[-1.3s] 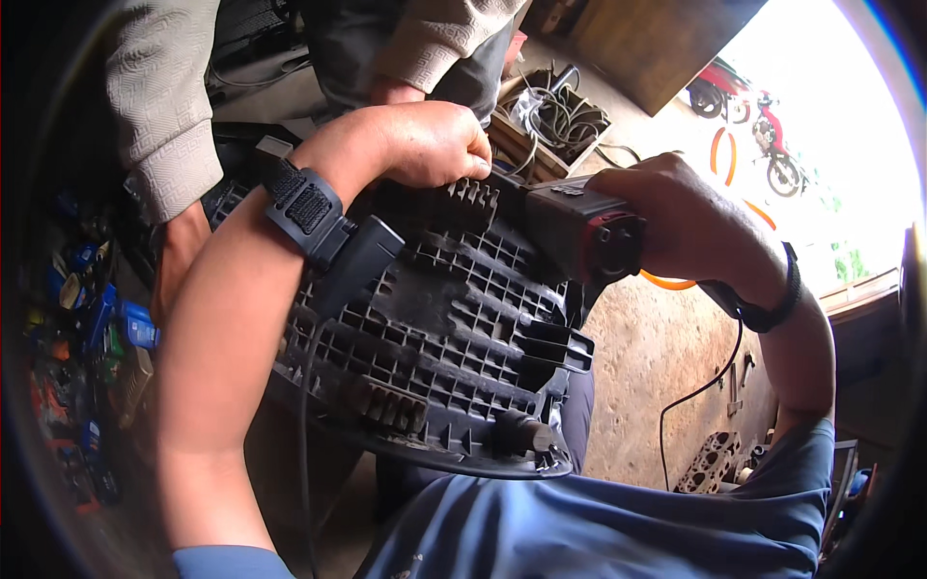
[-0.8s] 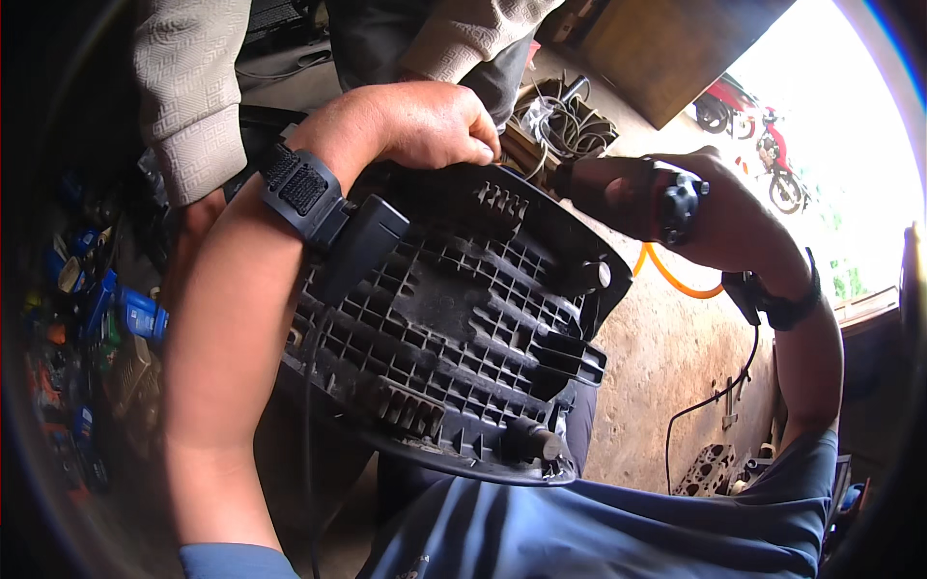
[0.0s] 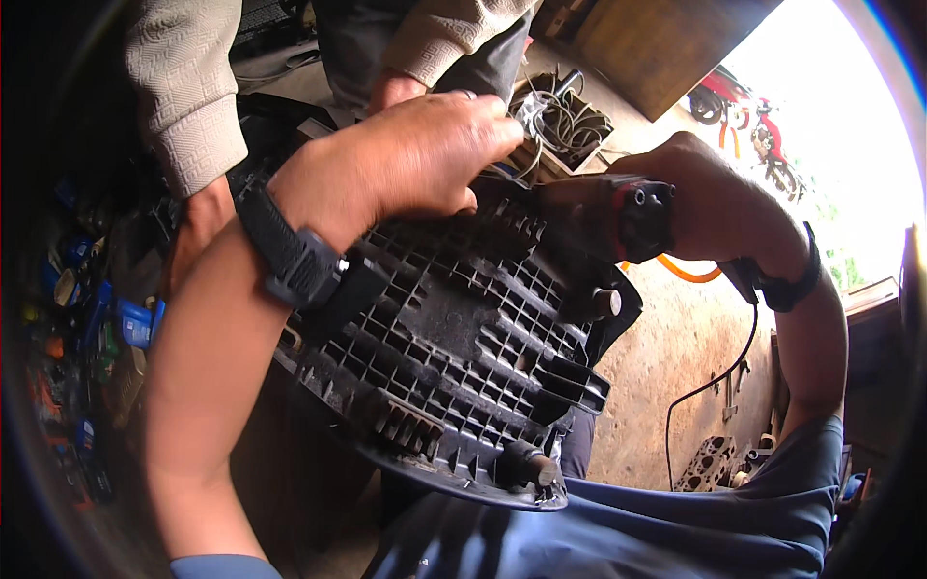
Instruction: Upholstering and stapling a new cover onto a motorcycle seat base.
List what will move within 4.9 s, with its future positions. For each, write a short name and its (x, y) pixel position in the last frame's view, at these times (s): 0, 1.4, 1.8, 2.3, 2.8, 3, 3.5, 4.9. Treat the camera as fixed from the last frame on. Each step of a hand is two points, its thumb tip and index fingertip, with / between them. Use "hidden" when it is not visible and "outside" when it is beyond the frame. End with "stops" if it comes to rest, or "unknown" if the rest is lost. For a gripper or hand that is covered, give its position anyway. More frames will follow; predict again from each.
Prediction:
black motorcycle seat with vinyl cover: (427, 311) (424, 307) (420, 298) (417, 294) (415, 298) (426, 281) (460, 312) (399, 324)
black and red pneumatic staple gun with orange hose: (608, 217) (597, 226) (582, 169) (544, 153) (505, 148) (502, 157) (722, 278) (704, 402)
left hand: (473, 181)/(491, 150) (454, 209)/(473, 187) (447, 194)/(469, 184) (431, 189)/(437, 188) (421, 198)/(434, 196) (438, 183)/(456, 181) (433, 159)/(454, 146) (414, 477)/(423, 512)
right hand: (618, 230)/(613, 207) (638, 218)/(628, 201) (580, 173)/(571, 167) (597, 177)/(599, 165) (554, 155)/(541, 147) (585, 140)/(571, 134) (711, 280)/(712, 292) (709, 409)/(676, 401)

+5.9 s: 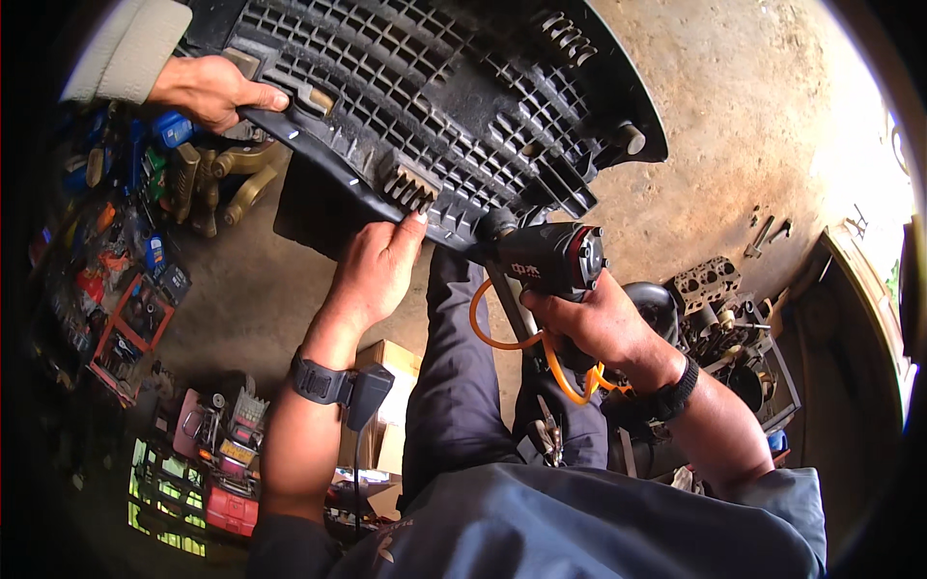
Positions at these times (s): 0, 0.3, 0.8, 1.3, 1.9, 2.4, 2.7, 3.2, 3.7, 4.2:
black motorcycle seat with vinyl cover: (420, 94) (422, 78) (371, 77) (386, 82) (390, 75) (414, 78) (428, 76) (437, 72) (416, 71) (411, 66)
black and red pneumatic staple gun with orange hose: (546, 261) (595, 274) (645, 236) (627, 239) (540, 308) (568, 221) (555, 215) (552, 228) stops
left hand: (417, 210)/(397, 262) (412, 216)/(391, 263) (326, 225)/(321, 232) (341, 199)/(341, 223) (379, 223)/(387, 189) (359, 213)/(365, 186) (365, 218)/(367, 196) (374, 208)/(368, 193) (376, 205)/(378, 201) (386, 212)/(402, 204)
right hand: (528, 301)/(520, 269) (571, 321)/(566, 286) (637, 261)/(655, 232) (617, 265)/(614, 263) (547, 336)/(548, 291) (556, 225)/(577, 213) (540, 226)/(562, 211) (486, 272)/(503, 256) (411, 237)/(429, 220) (429, 228)/(438, 229)

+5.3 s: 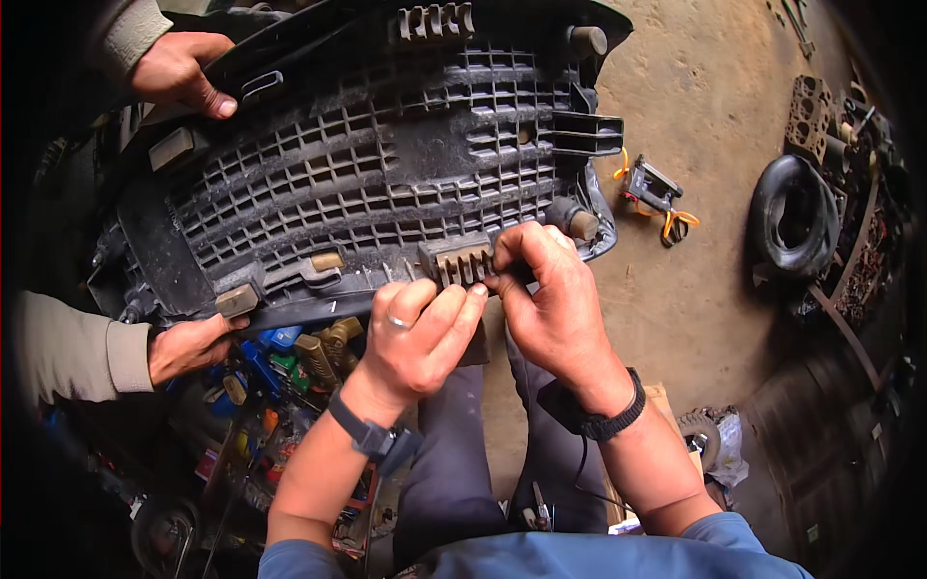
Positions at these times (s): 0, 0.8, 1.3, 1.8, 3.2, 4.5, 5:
black motorcycle seat with vinyl cover: (362, 174) (536, 169) (364, 184) (374, 173) (347, 178) (359, 170) (374, 168)
black and red pneumatic staple gun with orange hose: (650, 185) (638, 181) (676, 231) (608, 283) (467, 349) (417, 331) (443, 346)
left hand: (462, 320)/(471, 292) (369, 354)/(365, 325) (440, 312)/(452, 303) (471, 310)/(472, 295) (360, 320)/(360, 308) (374, 327)/(375, 310) (433, 335)/(438, 307)
right hand: (501, 273)/(502, 258) (642, 205)/(642, 184) (675, 265)/(669, 255) (622, 346)/(596, 306) (515, 418)/(503, 379) (540, 396)/(529, 360) (503, 393)/(513, 405)

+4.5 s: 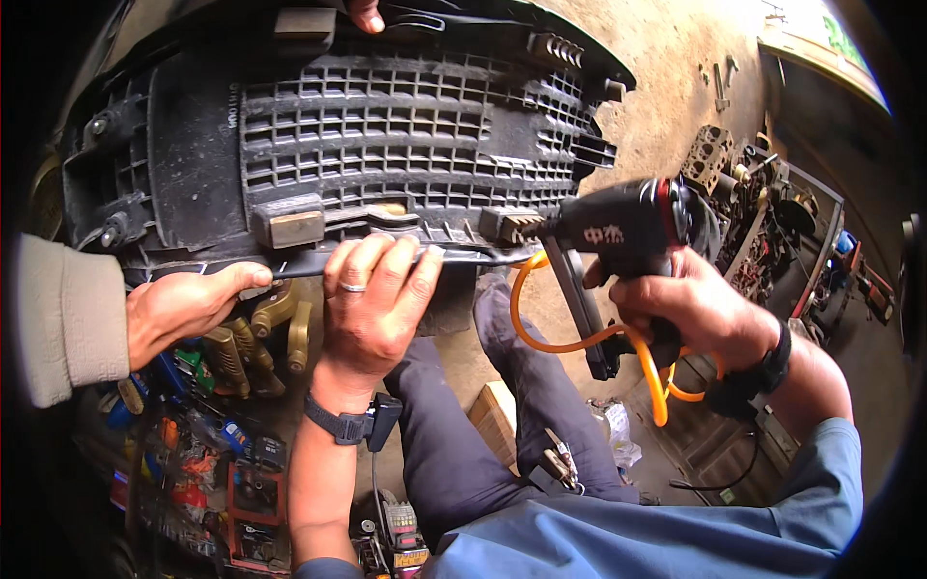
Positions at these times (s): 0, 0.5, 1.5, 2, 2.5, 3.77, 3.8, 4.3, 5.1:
black motorcycle seat with vinyl cover: (362, 138) (369, 140) (345, 131) (341, 126) (328, 113) (318, 75) (318, 65) (364, 104) (364, 104)
black and red pneumatic staple gun with orange hose: (616, 232) (585, 257) (382, 249) (293, 205) (77, 249) hidden hidden (631, 380) (575, 218)
left hand: (414, 278)/(433, 257) (466, 288)/(483, 260) (276, 240)/(292, 242) (290, 239)/(293, 232) (185, 235)/(203, 246) (145, 267)/(175, 232) (148, 265)/(178, 232) (212, 325)/(239, 330) (478, 350)/(480, 335)
right hand: (620, 295)/(594, 282) (573, 311)/(572, 324) (460, 306)/(482, 327) (413, 278)/(439, 302) (344, 280)/(369, 308) (175, 289)/(201, 308) (175, 288)/(201, 308) (642, 409)/(618, 363) (551, 231)/(571, 211)

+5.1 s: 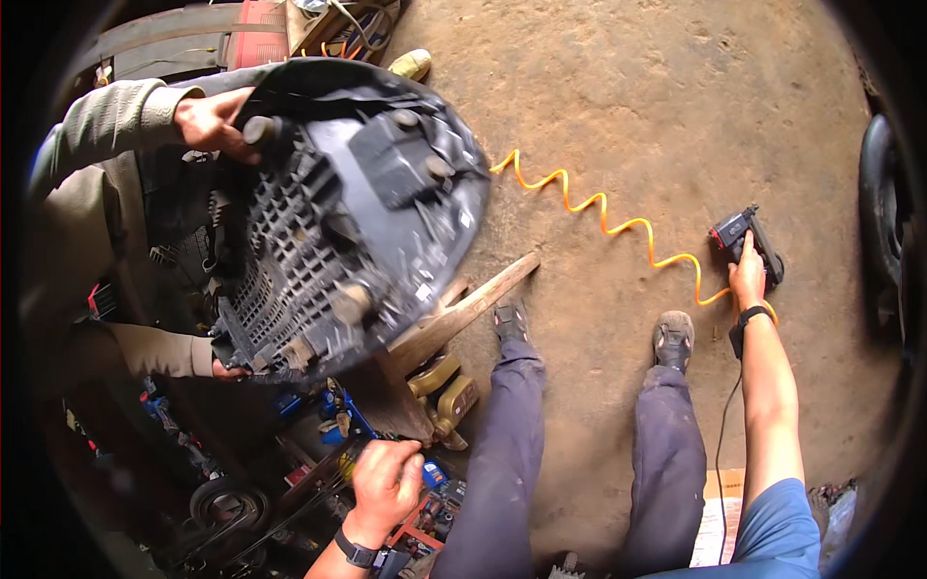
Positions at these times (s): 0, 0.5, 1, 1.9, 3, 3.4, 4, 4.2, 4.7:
black motorcycle seat with vinyl cover: (333, 224) (266, 225) (350, 208) (331, 390) (408, 295) (422, 288) (421, 309) (427, 314) (421, 327)
black and red pneumatic staple gun with orange hose: (744, 243) (728, 284) stops
left hand: (420, 459)/(415, 445) (339, 377)/(292, 352) (187, 367)/(175, 311) (199, 492)/(232, 449) (329, 339)/(356, 328) (340, 343)/(362, 331) (415, 478)/(440, 470) (425, 491)/(445, 483) (408, 480)/(433, 463)
right hand: (732, 269)/(751, 231) (674, 355)/(677, 337) (453, 381)/(460, 257) outside/(308, 563) (457, 420)/(471, 393) (450, 421)/(481, 391) (244, 135)/(258, 93) (244, 112)/(268, 60) (226, 228)/(224, 227)

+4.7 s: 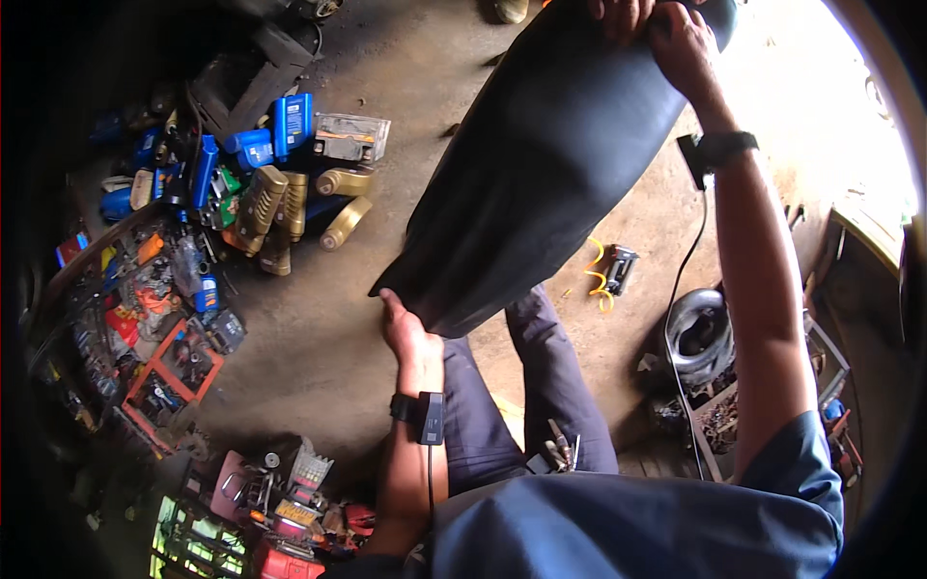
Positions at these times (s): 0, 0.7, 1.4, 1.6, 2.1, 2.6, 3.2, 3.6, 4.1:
black motorcycle seat with vinyl cover: (543, 159) (545, 156) (532, 171) (554, 167) (549, 186) (548, 177) (515, 196) (513, 243) (518, 239)
left hand: (382, 286)/(405, 275) (400, 291)/(421, 288) (422, 290)/(429, 278) (444, 275)/(449, 258) (463, 279)/(469, 276) (448, 279)/(462, 262) (428, 264)/(458, 244) (421, 281)/(455, 259) (399, 288)/(428, 263)
right hand: (659, 19)/(660, 16) (641, 21)/(657, 12) (632, 18)/outside (666, 12)/outside (667, 11)/outside (640, 30)/outside (481, 364)/(481, 313) (468, 325)/(481, 291) (473, 312)/(477, 296)

